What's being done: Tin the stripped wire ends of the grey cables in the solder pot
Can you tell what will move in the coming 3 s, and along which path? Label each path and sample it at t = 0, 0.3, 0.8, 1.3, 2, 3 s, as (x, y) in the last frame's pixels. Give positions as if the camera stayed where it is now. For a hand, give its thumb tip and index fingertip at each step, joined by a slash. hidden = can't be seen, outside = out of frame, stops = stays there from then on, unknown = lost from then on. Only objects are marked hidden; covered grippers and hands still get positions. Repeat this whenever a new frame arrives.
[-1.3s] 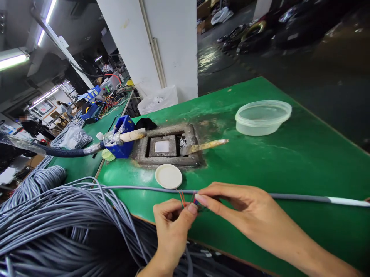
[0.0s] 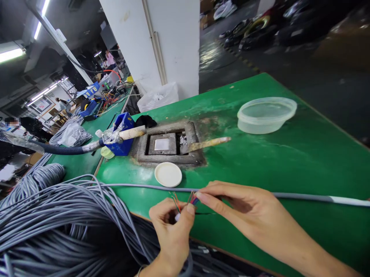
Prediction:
grey cable with stripped coloured wires: (182, 209) (179, 207) (172, 204) (178, 208) (179, 236) (164, 214)
left hand: (194, 203)/(195, 212) (186, 202)/(187, 210) (181, 198)/(183, 205) (188, 200)/(190, 211) (187, 192)/(191, 201) (160, 171)/(161, 176)
right hand: (195, 197)/(193, 203) (197, 199)/(199, 208) (185, 212)/(189, 227) (194, 198)/(193, 203) (183, 208)/(184, 226) (191, 205)/(182, 215)

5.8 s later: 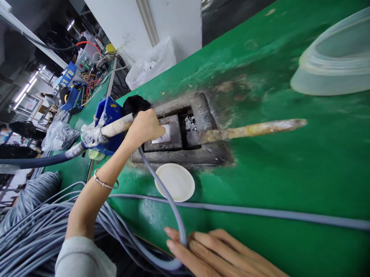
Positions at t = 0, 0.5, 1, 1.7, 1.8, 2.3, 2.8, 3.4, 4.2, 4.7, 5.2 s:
grey cable with stripped coloured wires: (169, 199) (164, 205) outside hidden hidden hidden hidden hidden hidden outside (165, 272)
left hand: (154, 131)/(155, 130) (161, 128)/(158, 137) (207, 193)/(184, 214) unknown

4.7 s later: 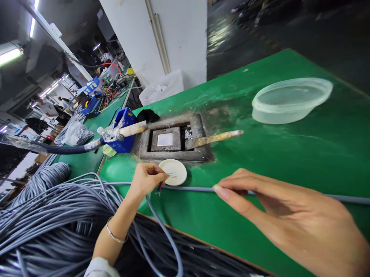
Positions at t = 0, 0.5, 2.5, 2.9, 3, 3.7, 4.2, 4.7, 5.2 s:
grey cable with stripped coloured wires: (165, 229) (164, 213) hidden hidden hidden hidden hidden hidden hidden
grey cable with white sleeve: (205, 189) (205, 189) (205, 189) (339, 207) (344, 236) (190, 262) (200, 253) (192, 244) (186, 248)
left hand: (169, 174)/(165, 179) (160, 162)/(161, 164) outside/(307, 274) (283, 208)/(285, 207) (277, 239)/(286, 243) (182, 224)/(191, 222) (206, 219)/(203, 226) (187, 204)/(194, 206) (184, 206)/(184, 214)
right hand: (218, 185)/(218, 194) (191, 218)/(173, 208) unknown

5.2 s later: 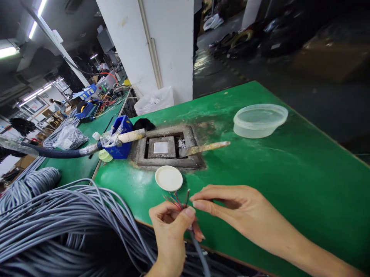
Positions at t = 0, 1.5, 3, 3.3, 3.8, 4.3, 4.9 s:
grey cable with white sleeve: (198, 248) (196, 251) (167, 224) (169, 219) (165, 209) (168, 182) (167, 185)
left hand: (192, 207)/(190, 216) (191, 203)/(190, 212) (163, 180)/(155, 187) (161, 179)/(158, 182) (163, 169)/(161, 172) (160, 145)/(160, 148) (163, 147)/(162, 151)
right hand: (191, 201)/(190, 205) (193, 201)/(193, 207) (194, 191)/(194, 202) (188, 202)/(185, 216) (189, 227)/(163, 219) (188, 221)/(165, 201) (186, 231)/(162, 213)

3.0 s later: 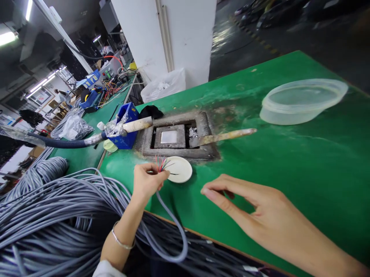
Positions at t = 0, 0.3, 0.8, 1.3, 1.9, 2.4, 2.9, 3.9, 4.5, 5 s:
grey cable with white sleeve: (172, 217) (174, 212) (170, 202) (174, 174) (173, 176) (171, 197) (175, 176) (185, 201) (177, 223) (172, 209)
left hand: (169, 171)/(160, 178) (167, 170)/(164, 173) (169, 159)/(167, 163) (166, 134)/(167, 137) (170, 136)/(169, 140) (171, 154)/(167, 157) (170, 136)/(171, 139) (205, 146)/(184, 158) (191, 163)/(175, 173) (169, 159)/(168, 161)
right hand: (206, 186)/(204, 196) (197, 196)/(192, 209) (197, 221)/(168, 211) (195, 214)/(171, 193) (193, 224)/(167, 205) (193, 249)/(166, 232) (196, 231)/(169, 199) unknown

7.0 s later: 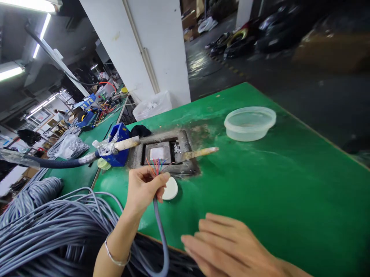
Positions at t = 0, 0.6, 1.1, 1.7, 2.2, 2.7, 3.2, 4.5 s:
grey cable with white sleeve: (161, 231) (173, 258) (176, 268) (172, 262) (174, 265) (172, 265) (170, 226) (170, 228)
left hand: (175, 172)/(163, 185) (176, 202)/(173, 207) (185, 207)/(182, 214) (181, 206)/(180, 214) (187, 209)/(187, 215) (173, 206)/(173, 210) (184, 212)/(180, 226) (181, 214)/(181, 228)
right hand: (201, 241)/(181, 243) (185, 209)/(183, 220) (182, 206)/(178, 206) (183, 203)/(180, 206) (179, 201)/(183, 209) (178, 210)/(178, 220) (178, 209)/(182, 214) (178, 211)/(184, 220)

